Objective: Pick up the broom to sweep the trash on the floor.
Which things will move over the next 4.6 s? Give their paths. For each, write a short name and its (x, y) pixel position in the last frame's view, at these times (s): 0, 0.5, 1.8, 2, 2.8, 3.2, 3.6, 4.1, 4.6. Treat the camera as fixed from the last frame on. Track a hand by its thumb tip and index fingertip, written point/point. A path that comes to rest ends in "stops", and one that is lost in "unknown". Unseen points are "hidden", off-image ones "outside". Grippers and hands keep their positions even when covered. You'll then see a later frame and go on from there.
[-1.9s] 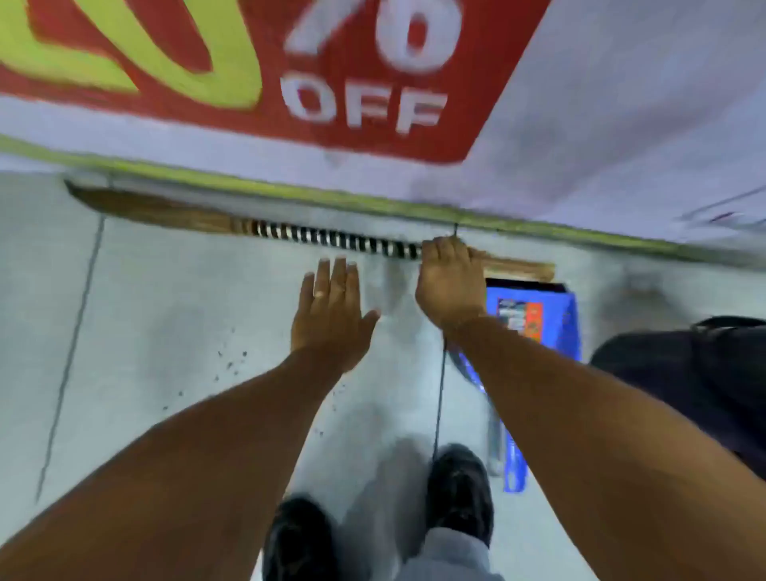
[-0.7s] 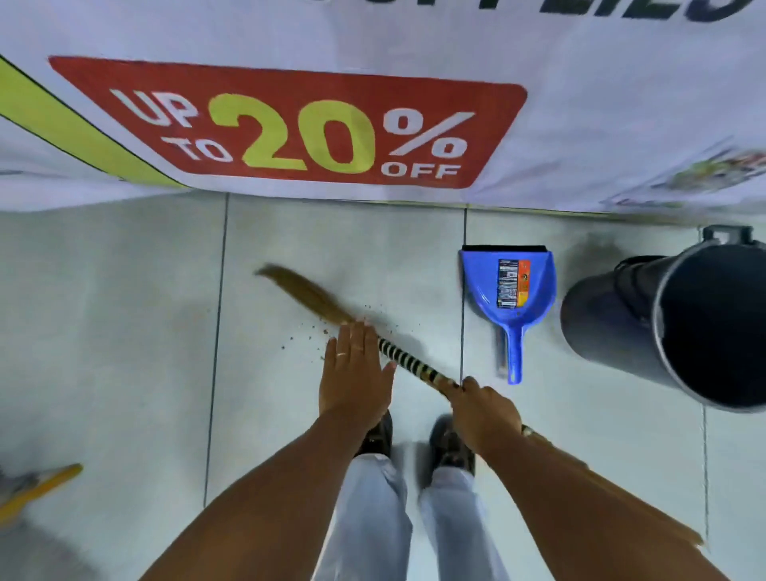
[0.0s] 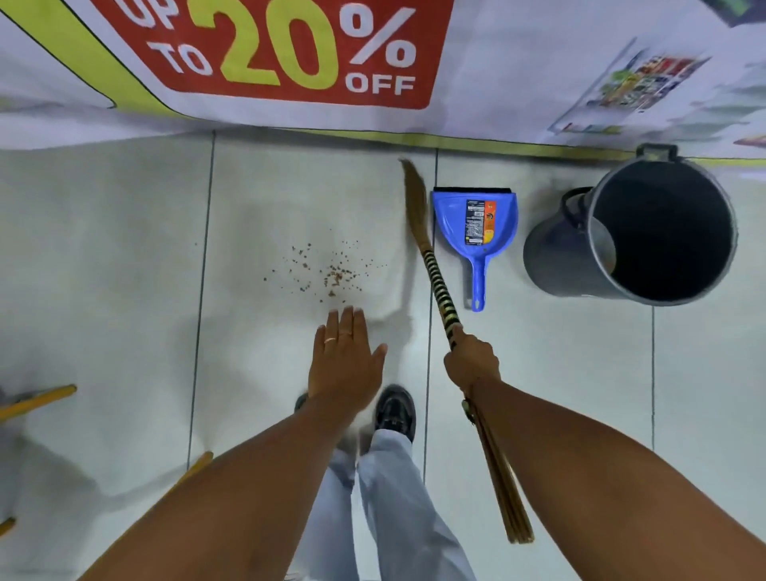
straw broom with striped handle: (443, 300) (370, 351) (284, 413) (287, 407) (266, 398) (361, 284) (367, 250) (392, 251) (430, 242)
left hand: (379, 337)/(351, 301) (327, 386)/(298, 346) (206, 461)/(185, 413) (214, 488)/(196, 442) (179, 456)/(155, 407) (264, 325)/(237, 286) (339, 253)/(309, 225) (359, 249)/(326, 239) (391, 266)/(360, 245)
right hand: (455, 352)/(454, 324) (408, 412)/(397, 381) (284, 471)/(293, 449) (289, 504)/(301, 454) (262, 466)/(279, 432) (362, 318)/(373, 313) (411, 274)/(402, 265) (439, 257)/(425, 253) (489, 302)/(486, 277)

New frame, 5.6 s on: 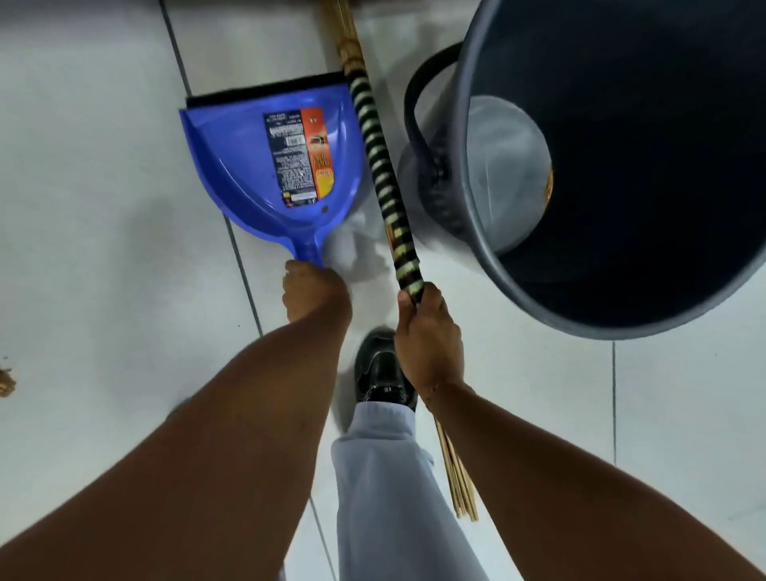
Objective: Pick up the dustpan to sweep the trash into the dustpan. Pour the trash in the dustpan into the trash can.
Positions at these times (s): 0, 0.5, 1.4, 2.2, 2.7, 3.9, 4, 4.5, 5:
straw broom with striped handle: (389, 198) (257, 285) outside (108, 516) (120, 513) outside outside outside outside
blue plastic dustpan: (284, 174) (24, 312) outside outside outside outside outside outside outside
left hand: (320, 273)/(298, 271) (104, 477)/(78, 463) outside outside outside outside unknown
right hand: (401, 294)/(417, 294) (323, 396)/(361, 328) outside/(19, 534) (206, 549)/(204, 533) (217, 544)/(218, 513) outside outside outside outside/(519, 510)

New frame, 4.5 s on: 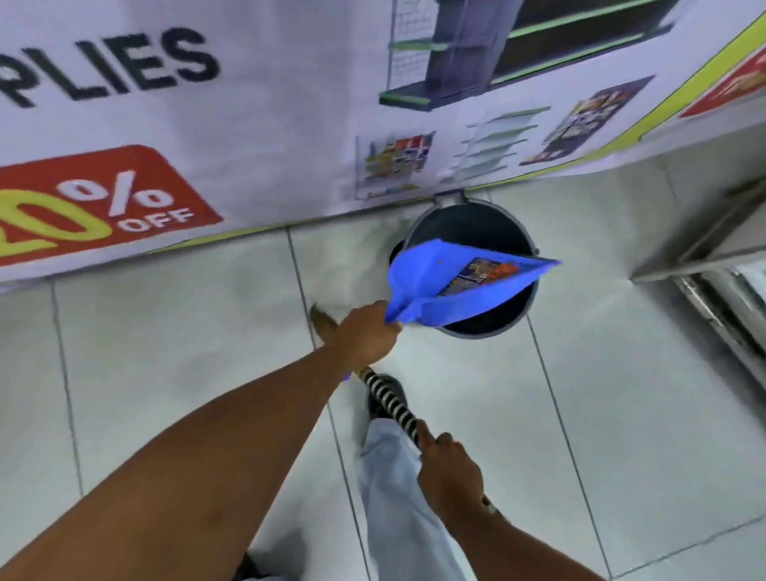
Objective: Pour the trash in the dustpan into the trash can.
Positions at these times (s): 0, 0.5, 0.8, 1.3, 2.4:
straw broom with striped handle: (388, 399) (416, 371) (401, 363) (254, 342) (192, 253)
blue plastic dustpan: (452, 285) (461, 243) (464, 245) (195, 294) (245, 316)
left hand: (398, 320)/(388, 318) (416, 288)/(421, 313) (399, 285)/(399, 306) (152, 392)/(149, 385) (242, 374)/(229, 368)
right hand: (423, 450)/(418, 411) (425, 411)/(425, 381) (410, 395)/(414, 370) (279, 366)/(279, 353) (321, 330)/(320, 314)

